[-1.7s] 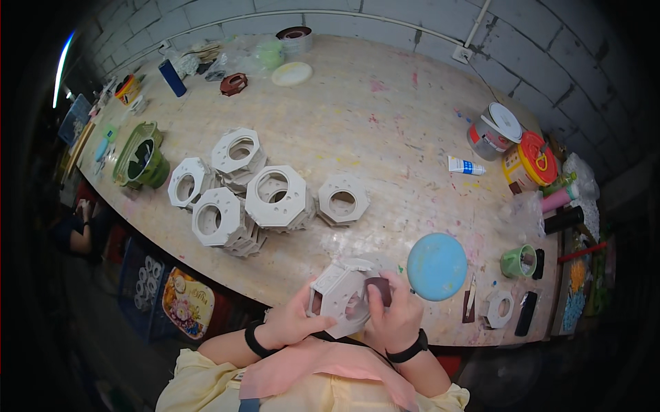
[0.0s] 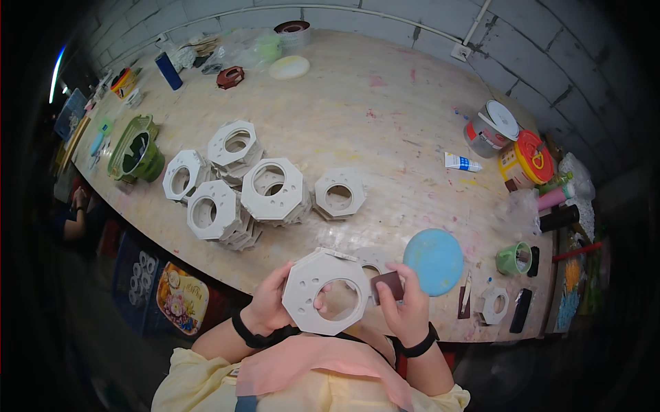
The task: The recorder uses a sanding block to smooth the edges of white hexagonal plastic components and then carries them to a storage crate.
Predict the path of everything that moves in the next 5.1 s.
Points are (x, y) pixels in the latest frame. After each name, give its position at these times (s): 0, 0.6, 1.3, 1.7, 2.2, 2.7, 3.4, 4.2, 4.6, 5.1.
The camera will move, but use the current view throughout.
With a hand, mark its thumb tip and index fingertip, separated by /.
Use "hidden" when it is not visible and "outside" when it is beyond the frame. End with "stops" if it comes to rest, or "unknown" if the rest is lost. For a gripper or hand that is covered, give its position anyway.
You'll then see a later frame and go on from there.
white octagonal plastic frame: (326, 291) (336, 286) (333, 288) (320, 292) (309, 300) (310, 304) (314, 307) (326, 304) (333, 311) (334, 313)
dark red sandpaper piece: (388, 286) (372, 311) (358, 322) (350, 326) (362, 318) (358, 316) (371, 320) (381, 302) (376, 326) (372, 325)
left hand: (288, 259)/(326, 262) (318, 316)/(335, 294) (330, 331)/(339, 305) (323, 314)/(336, 298) (340, 334)/(342, 303) (345, 337)/(342, 308) (341, 334)/(342, 312) (336, 335)/(350, 301) (343, 349)/(361, 313) (344, 350)/(357, 324)
right hand: (385, 285)/(391, 266) (362, 305)/(361, 300) (340, 324)/(347, 310) (342, 328)/(349, 317) (361, 319)/(368, 294) (356, 316)/(362, 299) (364, 326)/(365, 305) (379, 295)/(378, 288) (365, 324)/(367, 311) (356, 323)/(360, 309)

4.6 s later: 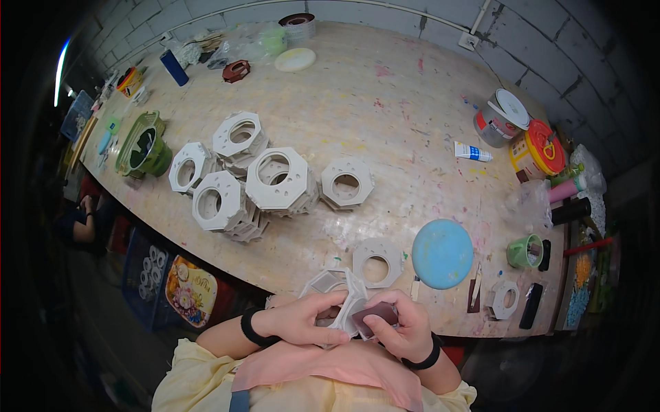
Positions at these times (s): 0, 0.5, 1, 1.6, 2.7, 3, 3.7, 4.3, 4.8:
dark red sandpaper piece: (374, 318) (369, 317) (372, 317) (374, 320) (378, 305) (379, 299) stops
thin sanding stick: (416, 289) (416, 289) (416, 289) (416, 289) (416, 289) (420, 288) (400, 301) (352, 308) (355, 311)
left hand: (346, 342)/(366, 305) (347, 343)/(361, 316) (347, 344)/(366, 314) (347, 344)/(367, 313) (331, 326)/(352, 299) (321, 315)/(340, 290) (339, 343)/(363, 303) (339, 348)/(362, 302) (338, 350)/(361, 306)
right hand: (369, 317)/(372, 302) (360, 315)/(364, 301) (357, 316)/(362, 305) (362, 319)/(365, 305) (373, 298)/(379, 297) (412, 291)/(419, 289) (396, 310)/(401, 295) (359, 322)/(367, 305) (361, 323)/(364, 309)

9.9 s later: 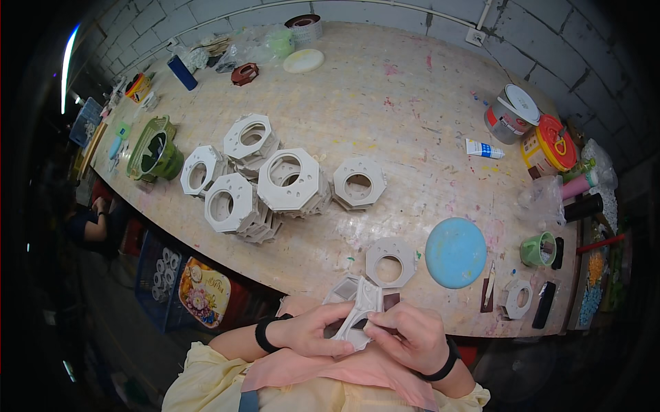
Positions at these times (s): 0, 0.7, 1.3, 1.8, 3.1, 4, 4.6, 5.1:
white octagonal plastic frame: (354, 310) (326, 298) (319, 296) (319, 298) (317, 296) (330, 296) (339, 299) (341, 298)
dark red sandpaper piece: (391, 301) (391, 301) (391, 301) (391, 301) (391, 301) (390, 305) (400, 301) (406, 308)
thin sanding stick: (374, 327) (384, 313) (373, 316) (372, 316) (387, 310) (418, 276) stops
left hand: (349, 353)/(373, 315) (358, 336)/(363, 308) (359, 335)/(353, 306) (356, 337)/(352, 306) (359, 329)/(354, 294) (348, 325)/(355, 295) (341, 329)/(359, 292) (343, 335)/(362, 291)
right hand: (371, 329)/(376, 318) (382, 319)/(388, 311) (370, 324)/(377, 321) (369, 324)/(374, 322) (382, 318)/(388, 319) (388, 304)/(399, 299) (402, 299)/(407, 286) (401, 310)/(406, 292)

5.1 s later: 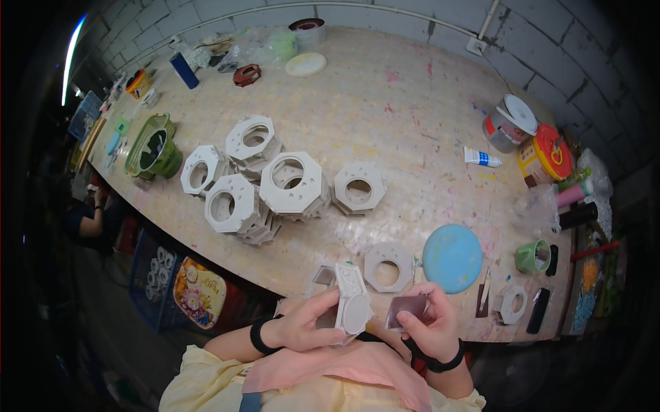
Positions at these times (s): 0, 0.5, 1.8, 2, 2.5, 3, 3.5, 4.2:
white octagonal plastic frame: (342, 301) (347, 296) (366, 292) (365, 292) (363, 293) (379, 291) (376, 294) (376, 289)
dark red sandpaper piece: (406, 311) (392, 304) (385, 322) (383, 323) (379, 324) (398, 319) (388, 328) (392, 325)
left hand: (344, 337)/(362, 294) (353, 343)/(366, 304) (354, 338)/(360, 313) (355, 325)/(359, 306) (355, 314)/(363, 306) (351, 333)/(360, 324) (348, 325)/(354, 311) (351, 335)/(356, 319)
right hand: (402, 313)/(406, 295) (395, 297)/(393, 286) (362, 327)/(372, 310) (362, 329)/(371, 311) (358, 330)/(367, 307) (375, 315)/(378, 303) (362, 331)/(368, 313) (366, 333)/(377, 315)

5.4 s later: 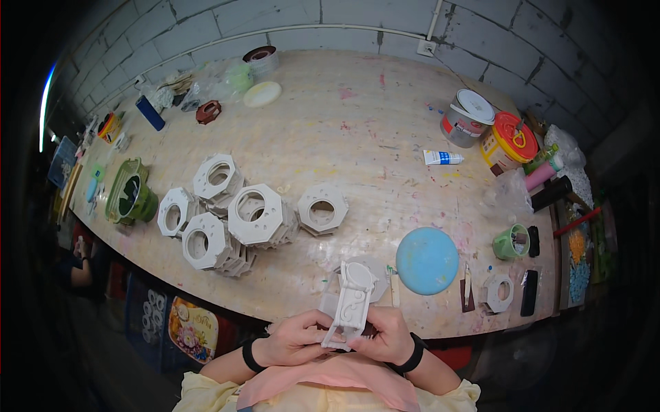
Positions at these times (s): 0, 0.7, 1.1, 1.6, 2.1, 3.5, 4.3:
white octagonal plastic frame: (349, 305) (343, 294) (330, 263) (335, 226) (325, 203) (319, 205) (319, 205)
white octagonal plastic frame: (367, 278) (367, 278) (367, 278) (367, 278) (367, 278) (357, 280) (320, 318)
dark red sandpaper piece: (368, 330) (397, 308) (409, 299) (406, 307) (405, 309) (410, 306) (369, 300)
left hand: (332, 348)/(344, 338) (336, 313)/(330, 285) (309, 266)/(313, 256) (315, 235)/(319, 226) (310, 215)/(313, 213) (345, 277)/(342, 264) (340, 328)/(354, 311)
right hand: (343, 343)/(350, 318) (331, 326)/(354, 315) (395, 292)/(404, 296) (398, 302)/(404, 306) (396, 303)/(401, 306) (398, 302)/(401, 304) (352, 311)/(363, 299)

